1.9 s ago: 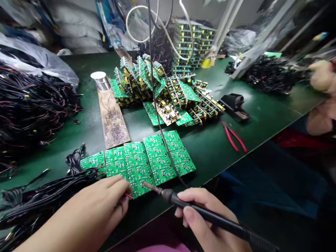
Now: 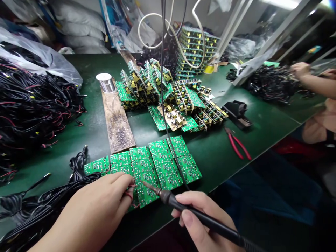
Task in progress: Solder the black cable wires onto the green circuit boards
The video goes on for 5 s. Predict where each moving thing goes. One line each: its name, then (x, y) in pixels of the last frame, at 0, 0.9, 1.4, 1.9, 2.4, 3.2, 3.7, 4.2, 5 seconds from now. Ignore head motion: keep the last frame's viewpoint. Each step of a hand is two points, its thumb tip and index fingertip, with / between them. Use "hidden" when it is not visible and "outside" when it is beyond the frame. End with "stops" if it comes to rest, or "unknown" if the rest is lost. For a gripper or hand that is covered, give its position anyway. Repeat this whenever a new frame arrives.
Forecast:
black soldering iron: (202, 217) (203, 211) (206, 211) (203, 207) (196, 201) (206, 210) (209, 211) (202, 194) (190, 186)
bundled black cable with red lead: hidden hidden hidden hidden hidden hidden (45, 204) (39, 204) (52, 198)
left hand: (128, 187)/(126, 195) (129, 189)/(126, 198) (129, 188)/(127, 188) (129, 184)/(127, 188) (130, 185)/(124, 196) (129, 185)/(124, 196) (119, 182)/(124, 182) (117, 178)/(125, 170) (128, 172)/(126, 179)
right hand: (184, 206)/(175, 202) (184, 201)/(176, 200) (189, 200)/(180, 200) (183, 198)/(178, 197) (181, 193)/(174, 197) (186, 199)/(179, 195) (189, 199)/(181, 196) (185, 184)/(178, 183) (176, 178)/(170, 180)

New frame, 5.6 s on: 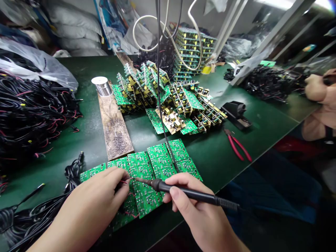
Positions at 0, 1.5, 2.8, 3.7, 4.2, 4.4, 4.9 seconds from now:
black soldering iron: (187, 193) (187, 188) (202, 188) (188, 184) (185, 184) (185, 184) (184, 181)
bundled black cable with red lead: (45, 212) (45, 212) (82, 220) hidden hidden hidden hidden
left hand: (128, 181)/(124, 189) (128, 179)/(122, 189) (125, 163)/(123, 167) (125, 174)/(124, 180) (126, 176)/(123, 183) (126, 176)/(123, 182) (126, 162)/(125, 167)
right hand: (172, 185)/(165, 188) (173, 182)/(167, 184) (186, 178)/(179, 178) (171, 177)/(164, 176) (168, 177)/(161, 177) (169, 177)/(162, 177) (170, 173)/(163, 172)

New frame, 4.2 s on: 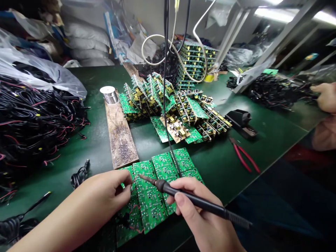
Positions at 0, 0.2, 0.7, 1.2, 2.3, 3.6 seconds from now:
black soldering iron: (192, 200) (192, 199) (191, 195) (183, 192) (183, 195) (203, 192)
left hand: (131, 187)/(127, 194) (131, 187)/(128, 193) (131, 172)/(129, 176) (130, 173)/(127, 179) (130, 174)/(126, 180) (132, 173)/(129, 179)
right hand: (175, 190)/(168, 190) (176, 191)/(169, 190) (176, 186)/(169, 185) (169, 185)/(162, 184) (167, 188)/(160, 186) (187, 184)/(179, 182)

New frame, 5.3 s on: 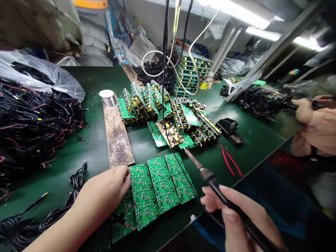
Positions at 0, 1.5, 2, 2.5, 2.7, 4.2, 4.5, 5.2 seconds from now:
black soldering iron: hidden (148, 199) (178, 188) (174, 188) (174, 185) (176, 187) (177, 187) (182, 198)
row of green circuit boards: (144, 195) (99, 218) (106, 213) stops
bundled black cable with red lead: hidden hidden hidden hidden hidden (13, 232) (20, 219) outside
left hand: (127, 174)/(124, 180) (13, 218)/(37, 198) outside outside outside (7, 198)/(21, 196) (52, 178)/(56, 179) (70, 236)/(69, 235)

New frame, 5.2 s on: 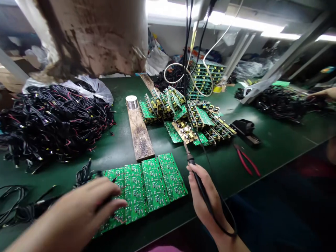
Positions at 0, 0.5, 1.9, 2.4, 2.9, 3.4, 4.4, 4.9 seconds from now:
black soldering iron: (198, 182) (167, 199) (207, 234) (202, 228) (205, 238) (211, 236) (203, 230) (209, 228)
bundled black cable with red lead: (58, 203) (77, 206) (78, 208) (77, 208) (77, 209) (81, 207) stops
left hand: (116, 195)/(112, 198) (141, 205)/(146, 212) (137, 214)/(141, 221) (138, 213)/(141, 220) (137, 213)/(140, 223) (140, 210)/(143, 211) (137, 215)/(140, 220) (137, 214)/(140, 219)
right hand: (192, 177)/(189, 166) (154, 200)/(150, 186) (191, 227)/(184, 222) (186, 218)/(180, 220) (187, 229)/(181, 222) (195, 225)/(187, 219) (186, 221)/(181, 217) (191, 218)/(185, 215)

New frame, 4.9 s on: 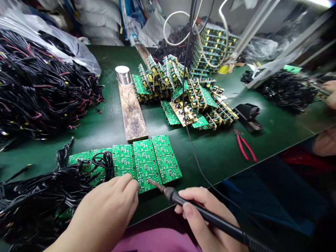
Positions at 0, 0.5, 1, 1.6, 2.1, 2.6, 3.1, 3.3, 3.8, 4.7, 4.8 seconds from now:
black soldering iron: (205, 213) (213, 206) (209, 201) (153, 181) (157, 177) (197, 202) (187, 198) (186, 205) (186, 207) (193, 200) (190, 197)
bundled black cable with red lead: hidden (37, 182) (36, 182) (47, 184) (45, 185) (56, 180) stops
left hand: (125, 196)/(130, 201) (121, 160)/(119, 167) (121, 176)/(125, 179) (132, 177)/(132, 185) (127, 172)/(132, 175) (129, 174)/(127, 184) (129, 175)/(128, 184) (128, 176)/(127, 185) (128, 177)/(127, 185) (127, 174)/(129, 180) (127, 174)/(129, 180)
right hand: (185, 203)/(178, 199) (193, 194)/(186, 191) (190, 191)/(183, 187) (143, 183)/(140, 169) (148, 175)/(142, 164) (179, 194)/(173, 187) (170, 191)/(164, 187) (168, 195)/(162, 190) (167, 198)/(162, 193) (175, 190)/(169, 185) (174, 188)/(169, 185)

